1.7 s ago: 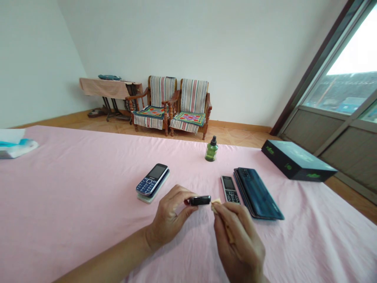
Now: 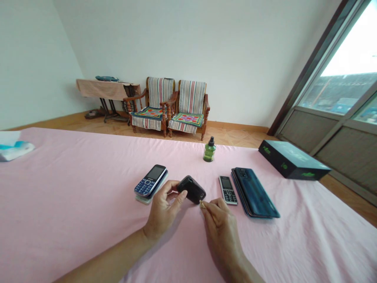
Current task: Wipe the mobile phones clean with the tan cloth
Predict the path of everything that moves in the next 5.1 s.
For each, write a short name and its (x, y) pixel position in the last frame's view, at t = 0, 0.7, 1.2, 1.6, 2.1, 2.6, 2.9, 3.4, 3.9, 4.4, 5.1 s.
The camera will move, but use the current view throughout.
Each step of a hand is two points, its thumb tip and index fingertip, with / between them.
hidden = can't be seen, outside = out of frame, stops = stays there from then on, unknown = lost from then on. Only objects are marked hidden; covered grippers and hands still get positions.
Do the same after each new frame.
small black touchscreen phone: (192, 189) (197, 199) (201, 208) stops
tan cloth: (203, 205) (207, 205) (220, 196) (203, 189) (203, 199) (204, 196) (202, 190) (198, 193) (199, 196) (198, 192) (203, 190)
left hand: (186, 192)/(184, 187) (193, 221)/(196, 201) (200, 232)/(203, 215) (202, 232)/(205, 228) (202, 233)/(204, 228) (203, 232)/(200, 232) (202, 232)/(197, 231) (203, 230)/(200, 231) stops
right hand: (203, 206)/(198, 210) (204, 203)/(199, 205) (219, 195)/(215, 188) (205, 187)/(201, 191) (208, 203)/(199, 207) (210, 201)/(200, 201) (207, 193)/(198, 195) (204, 197)/(195, 198) (204, 197)/(198, 201) (204, 194)/(195, 194) (208, 195)/(199, 194)

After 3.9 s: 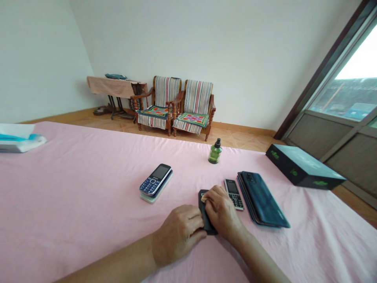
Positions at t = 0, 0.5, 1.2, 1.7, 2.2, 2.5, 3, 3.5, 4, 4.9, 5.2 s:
small black touchscreen phone: (207, 212) (205, 211) (207, 210) (205, 211) (206, 211) (206, 211) (206, 209) (207, 209) (206, 209) (206, 203) (208, 208)
tan cloth: (204, 198) (202, 193) (208, 192) (203, 191) (204, 193) (207, 195) (204, 192) (205, 195) (202, 188) (206, 226) (219, 218)
left hand: (207, 232)/(204, 233) (207, 231)/(205, 232) (206, 231)/(203, 232) (207, 232)/(205, 231) (206, 234)/(204, 232) (206, 231)/(203, 231) (205, 229)/(206, 228) (204, 227)/(205, 227) (204, 227)/(205, 227) (207, 231)/(209, 199) (206, 235)/(208, 201)
right hand: (209, 200)/(202, 203) (209, 196)/(199, 196) (214, 197)/(204, 196) (208, 200)/(198, 195) (209, 199)/(199, 197) (209, 197)/(202, 193) (210, 197)/(200, 196) (210, 196)/(202, 196) (209, 193)/(198, 188) (213, 226)/(202, 241) (227, 218)/(212, 222)

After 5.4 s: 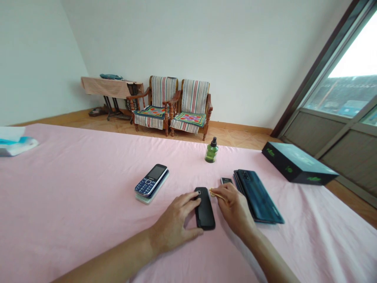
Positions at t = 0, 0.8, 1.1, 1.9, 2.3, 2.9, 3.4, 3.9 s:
small black touchscreen phone: (204, 208) (204, 208) (204, 208) (203, 207) (203, 208) (202, 205) (202, 204) (201, 202)
tan cloth: (216, 194) (213, 216) (213, 224) (207, 223) (210, 222) (218, 216) (211, 214) (199, 224)
left hand: (200, 235)/(204, 201) (204, 234)/(203, 201) (204, 234)/(204, 202) (204, 234)/(204, 200) (204, 234)/(203, 200) (199, 228)/(202, 197) (200, 229)/(202, 197) (198, 226)/(202, 198)
right hand: (220, 196)/(210, 191) (222, 219)/(213, 223) (222, 224)/(210, 227) (218, 224)/(207, 231) (221, 223)/(210, 229) (226, 217)/(216, 220) (218, 221)/(207, 221) (204, 221)/(199, 229)

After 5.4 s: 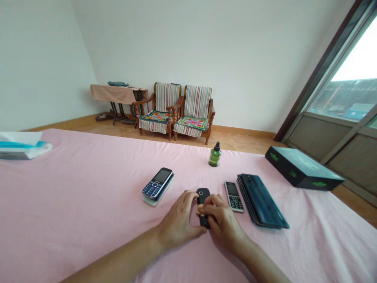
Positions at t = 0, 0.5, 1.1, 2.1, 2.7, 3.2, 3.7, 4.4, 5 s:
small black touchscreen phone: (204, 206) (207, 206) (207, 206) (209, 211) (206, 208) (205, 208) (206, 213) (234, 194) (236, 193)
tan cloth: (201, 209) (210, 208) (221, 199) (217, 200) (215, 194) (220, 221) (228, 225) (250, 211) (244, 212)
left hand: (203, 230)/(203, 201) (202, 227)/(207, 201) (206, 231)/(209, 200) (208, 235)/(211, 212) (201, 225)/(206, 219) (204, 224)/(206, 207) (202, 245)/(206, 186) (240, 217)/(237, 173) (225, 196)/(222, 164)
right hand: (212, 217)/(196, 216) (213, 209)/(204, 208) (219, 194)/(217, 193) (215, 198)/(214, 200) (220, 196)/(211, 194) (222, 222)/(211, 220) (228, 226)/(220, 227) (251, 213)/(245, 208) (246, 215)/(238, 210)

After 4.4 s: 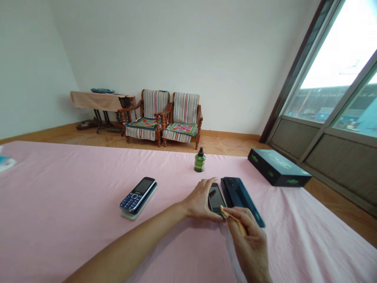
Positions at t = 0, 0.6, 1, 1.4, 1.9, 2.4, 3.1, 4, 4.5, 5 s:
tan cloth: (229, 215) (223, 218) (209, 228) (210, 226) (210, 228) (208, 230) (205, 230) (180, 243) (183, 215) (181, 245)
blue keypad phone: (138, 194) (138, 194) (140, 193) (157, 207) (182, 238) (182, 240) (188, 246) (184, 246) (189, 248) (185, 243)
left hand: (222, 223)/(219, 178) (207, 203)/(203, 170) (146, 196)/(144, 177) (155, 214)/(162, 190) (185, 244)/(183, 201) outside/(192, 205) outside/(185, 202) outside/(188, 220) (188, 281)/(188, 216) (187, 281)/(189, 216)
right hand: (229, 217)/(224, 213) (225, 220)/(217, 216) (211, 228)/(203, 226) (211, 229)/(203, 227) (212, 230)/(202, 227) (211, 231)/(201, 229) (209, 233)/(199, 231) (186, 239)/(174, 246) (189, 220)/(178, 224) (189, 258)/(179, 267)

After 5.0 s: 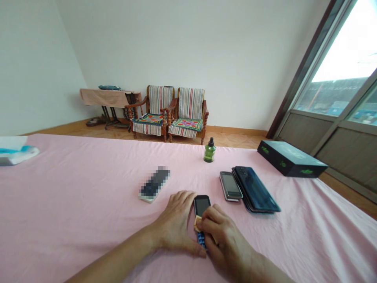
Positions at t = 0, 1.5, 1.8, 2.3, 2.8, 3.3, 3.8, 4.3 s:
tan cloth: (198, 223) (213, 210) (217, 208) (203, 215) (206, 211) (200, 216) (201, 216) (207, 216)
left hand: (205, 254)/(203, 199) (208, 250)/(200, 194) (207, 253)/(197, 189) (209, 248)/(201, 194) stops
right hand: (207, 234)/(197, 241) (218, 213)/(210, 218) (221, 212)/(213, 215) (213, 221)/(205, 227) (213, 216)/(209, 223) (209, 222)/(202, 231) (211, 222)/(203, 229) (215, 222)/(210, 228)

